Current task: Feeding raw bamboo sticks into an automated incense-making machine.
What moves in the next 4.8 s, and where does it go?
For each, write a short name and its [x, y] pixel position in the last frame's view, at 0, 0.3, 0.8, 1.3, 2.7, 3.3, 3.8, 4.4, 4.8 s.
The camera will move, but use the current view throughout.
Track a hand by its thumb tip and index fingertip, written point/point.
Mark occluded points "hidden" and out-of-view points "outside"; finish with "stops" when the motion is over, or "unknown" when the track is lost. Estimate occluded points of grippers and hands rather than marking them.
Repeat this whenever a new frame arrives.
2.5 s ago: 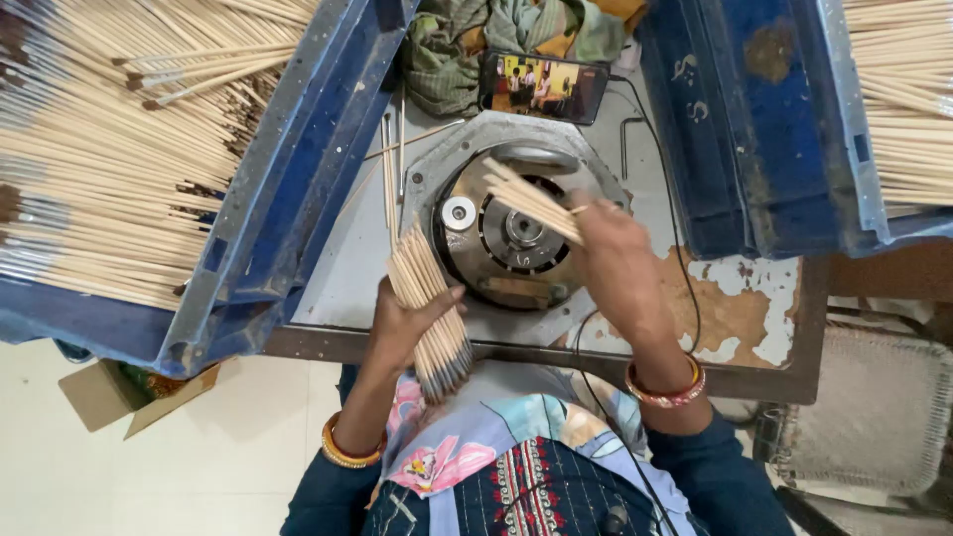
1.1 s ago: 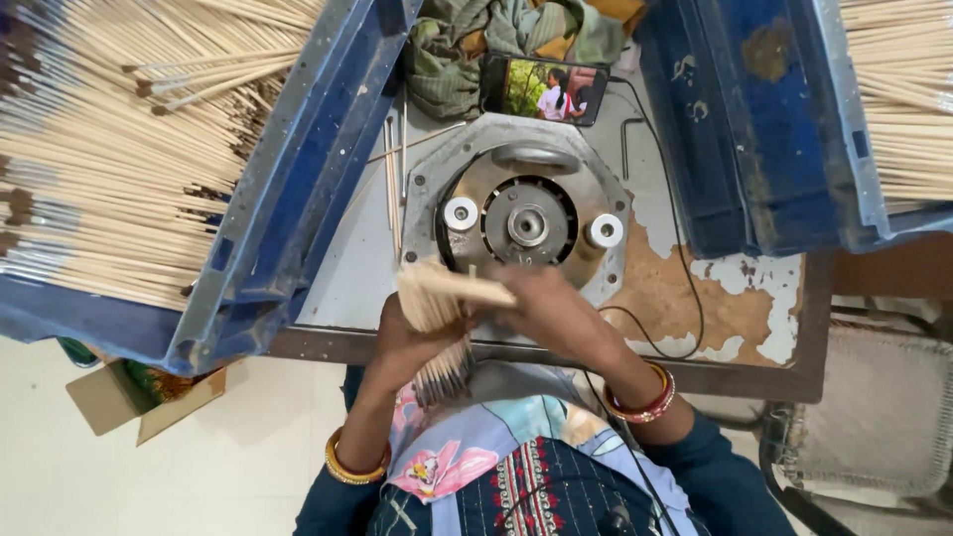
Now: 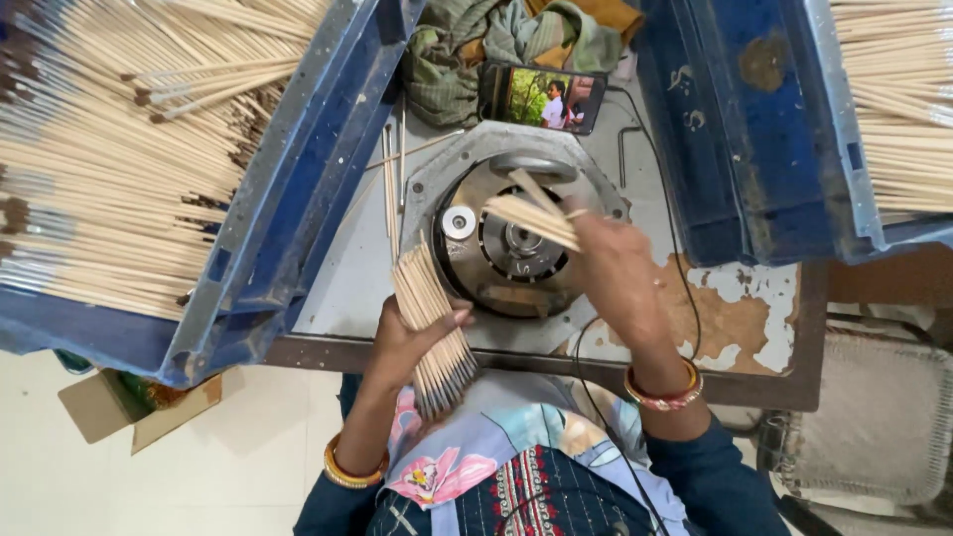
large bundle of wooden-handled brushes: [433, 331] [416, 349] [419, 318] [430, 339] [427, 339] [437, 323] [440, 326] [425, 353] [445, 339]
small bunch of wooden-handled brushes: [539, 219] [509, 232] [575, 218] [516, 246] [509, 220] [526, 221] [485, 279] [519, 229] [515, 284]
left hand: [460, 317]/[457, 304] [434, 332]/[425, 320] [451, 300]/[444, 291] [455, 331]/[447, 309] [435, 310]/[433, 298] [461, 309]/[458, 295] [473, 324]/[461, 297] [441, 327]/[433, 315] [482, 349]/[470, 307]
right hand: [580, 242]/[569, 213] [548, 246]/[537, 224] [574, 252]/[565, 229] [534, 252]/[525, 221] [544, 240]/[540, 218] [570, 238]/[569, 199] [514, 284]/[506, 251] [556, 247]/[545, 220] [525, 314]/[520, 284]

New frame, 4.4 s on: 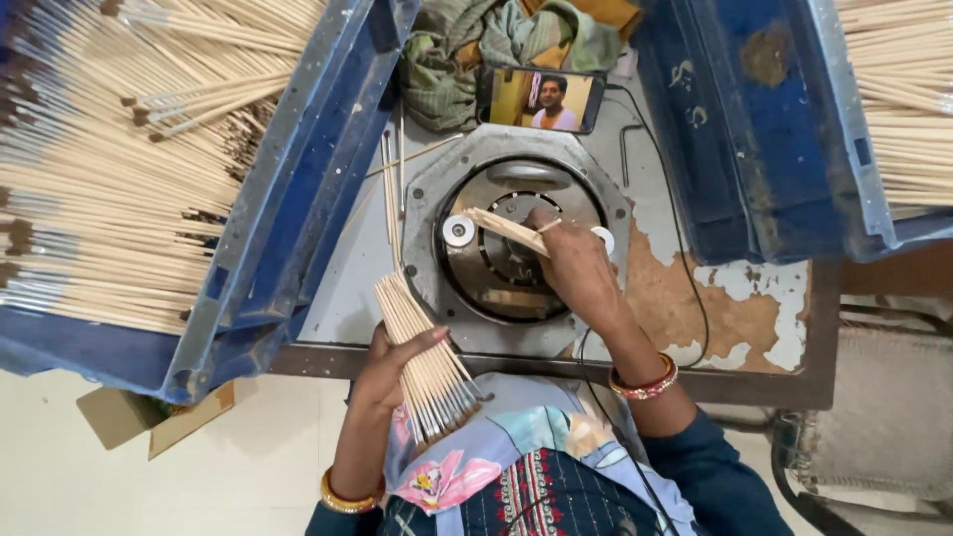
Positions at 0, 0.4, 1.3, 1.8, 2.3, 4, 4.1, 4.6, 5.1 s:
large bundle of wooden-handled brushes: [423, 357] [441, 343] [425, 351] [427, 324] [445, 323] [420, 300] [430, 289] [451, 305] [464, 310]
small bunch of wooden-handled brushes: [511, 231] [507, 285] [507, 226] [617, 239] [570, 202] [466, 172] [503, 175] [530, 213] [542, 230]
left hand: [437, 330]/[430, 319] [477, 351]/[465, 309] [434, 327]/[431, 312] [458, 321]/[457, 307] [466, 326]/[469, 298] [448, 300]/[449, 278] [458, 296]/[457, 268] [482, 305]/[467, 278] [498, 315]/[483, 288]
right hand: [549, 247]/[536, 221] [518, 315]/[512, 285] [540, 237]/[534, 211] [558, 268]/[557, 250] [551, 237]/[560, 226] [474, 205]/[485, 207] [491, 212]/[504, 216] [505, 239]/[518, 242] [518, 256]/[524, 262]

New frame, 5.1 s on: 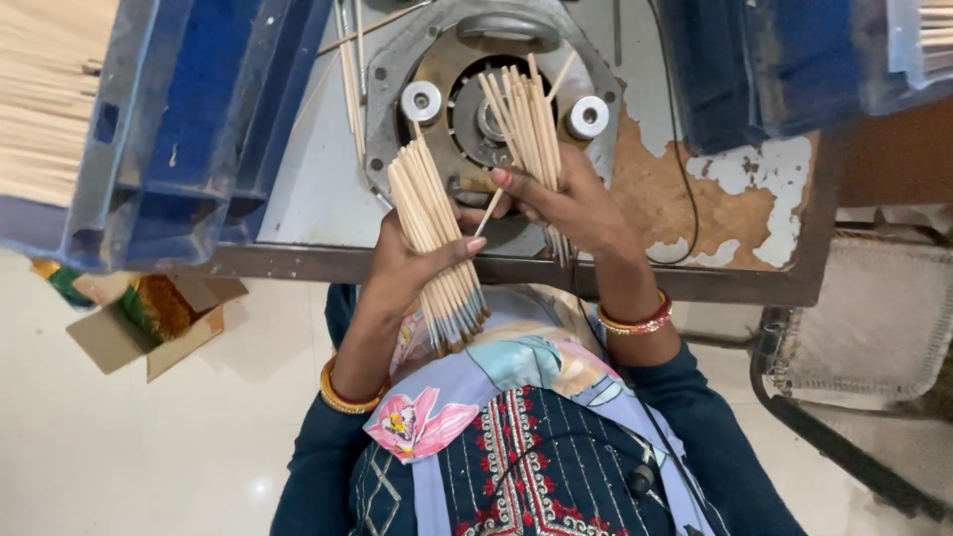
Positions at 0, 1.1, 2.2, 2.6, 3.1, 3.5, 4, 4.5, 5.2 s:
large bundle of wooden-handled brushes: [436, 243] [390, 275] [390, 254] [411, 269] [418, 274] [390, 277] [395, 257] [397, 288] [390, 280]
small bunch of wooden-handled brushes: [532, 146] outside hidden hidden hidden hidden hidden hidden hidden
small bunch of wooden-handled brushes: hidden hidden [633, 82] [561, 140] [476, 224] [508, 122] [623, 142] [528, 140] [499, 128]
left hand: [476, 249]/[460, 217] [406, 255]/[395, 220] [413, 238]/[416, 225] [422, 247]/[424, 231] [444, 275]/[439, 247] [399, 260]/[401, 239] [423, 246]/[421, 233] [424, 272]/[419, 252] [414, 267]/[413, 249]
right hand: [500, 178]/[508, 187] outside [635, 87]/[622, 106] [543, 141]/[554, 138] [516, 236]/[523, 231] [532, 153]/[525, 129] [547, 177]/[543, 173] [499, 182]/[492, 169] [512, 155]/[512, 144]

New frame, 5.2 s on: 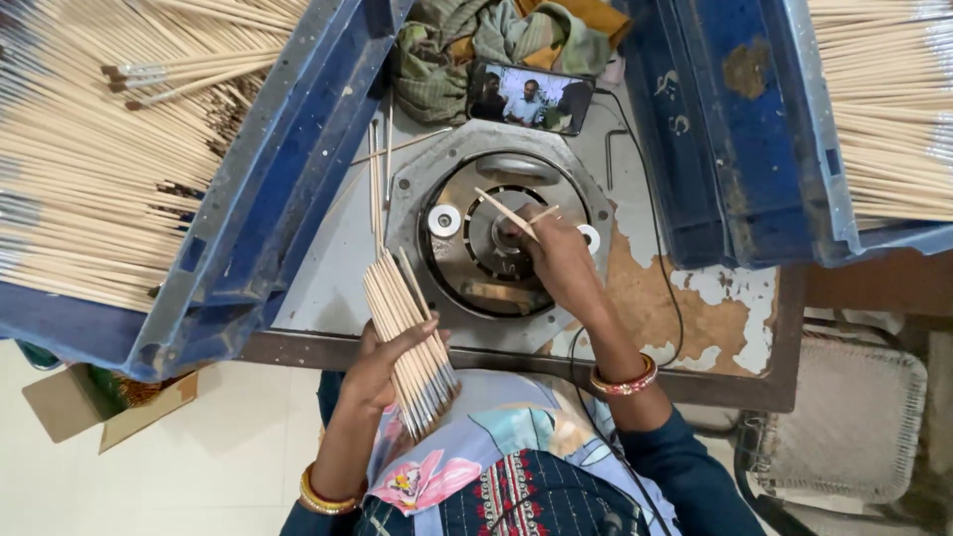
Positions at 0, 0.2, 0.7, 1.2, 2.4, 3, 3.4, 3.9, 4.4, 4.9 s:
large bundle of wooden-handled brushes: [408, 342] [425, 332] [415, 345] [415, 331] [405, 354] [419, 352] [425, 342] [412, 349] [426, 345] [411, 348]
small bunch of wooden-handled brushes: [509, 216] [460, 305] [507, 223] [595, 227] [509, 226] [516, 231] [484, 286] [505, 224] [533, 283] [513, 225]
left hand: [431, 331]/[429, 315] [457, 343]/[452, 314] [423, 321]/[428, 313] [442, 320]/[441, 309] [421, 328]/[421, 316] [425, 322]/[430, 315] [449, 339]/[445, 317] [426, 333]/[423, 313] [454, 336]/[452, 312] [431, 340]/[428, 320]
right hand: [520, 237]/[520, 229] [502, 301]/[491, 279] [540, 237]/[533, 223] [555, 262]/[544, 247] [534, 248]/[527, 232] [560, 244]/[550, 226] [509, 300]/[498, 281] [545, 250]/[538, 231] [535, 303]/[528, 284] [541, 256]/[530, 237]

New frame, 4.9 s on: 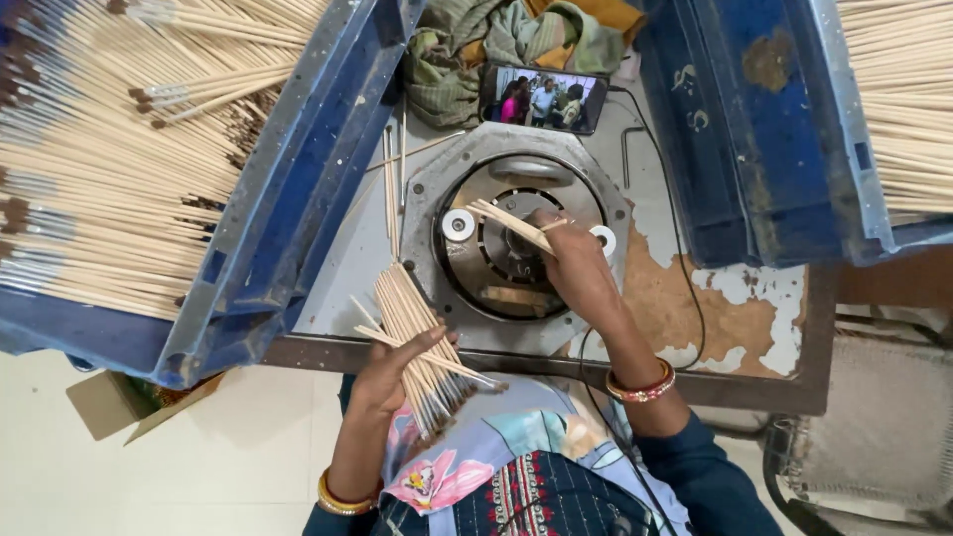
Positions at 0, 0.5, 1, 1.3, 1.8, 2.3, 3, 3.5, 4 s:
large bundle of wooden-handled brushes: [418, 350] [458, 355] [420, 354] [423, 349] [423, 349] [438, 341] [439, 348] [428, 357] [429, 339]
small bunch of wooden-handled brushes: [517, 226] [469, 352] [509, 232] [504, 277] [523, 228] [540, 297] [472, 314] [519, 231] [608, 253]
left hand: [437, 341]/[435, 322] [487, 363]/[484, 326] [431, 341]/[433, 324] [454, 350]/[449, 327] [436, 328]/[439, 311] [466, 338]/[468, 320] [466, 351]/[462, 331] [440, 338]/[443, 324] [456, 325]/[455, 317]
right hand: [544, 257]/[533, 238] [518, 346]/[516, 329] [547, 254]/[538, 227] [518, 300]/[508, 281] [548, 248]/[546, 229] [539, 303]/[529, 288] [507, 325]/[499, 301] [554, 254]/[544, 230] [559, 283]/[550, 258]

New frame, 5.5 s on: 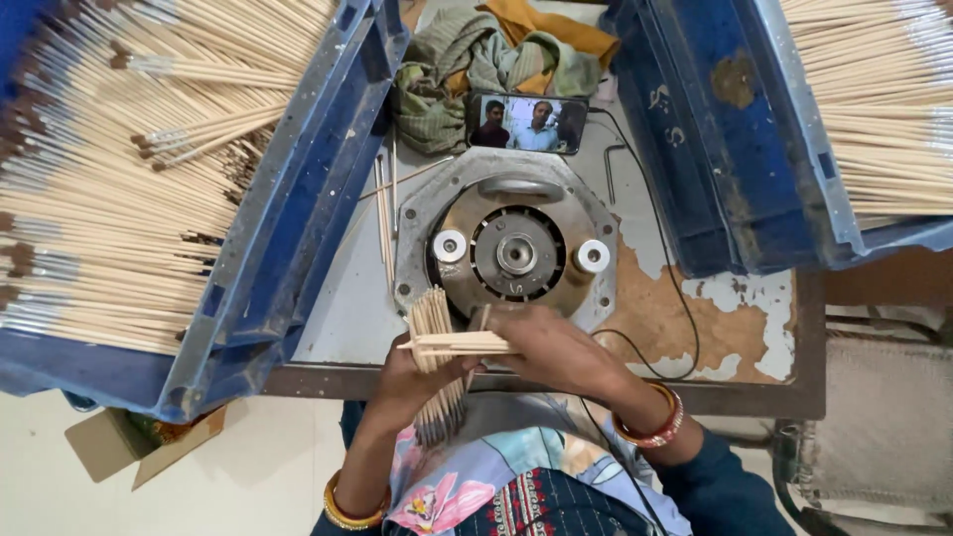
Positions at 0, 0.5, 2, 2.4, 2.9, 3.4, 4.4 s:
large bundle of wooden-handled brushes: [435, 362] [424, 374] [425, 367] [434, 357] [425, 377] [423, 348] [437, 339]
small bunch of wooden-handled brushes: [462, 344] [500, 252] [502, 249] [459, 341] [498, 258] [548, 254] [511, 257]
left hand: [461, 359]/[458, 334] [432, 348]/[433, 334] [435, 347]/[435, 336] [463, 363]/[461, 336] [436, 355]/[436, 338] [453, 345]/[447, 333] [468, 345]/[460, 324]
right hand: [505, 340]/[492, 316] [532, 264]/[521, 240] [544, 267]/[528, 234] [490, 337]/[486, 315] [532, 270]/[520, 242] [546, 285]/[537, 266] [493, 296]/[506, 297]

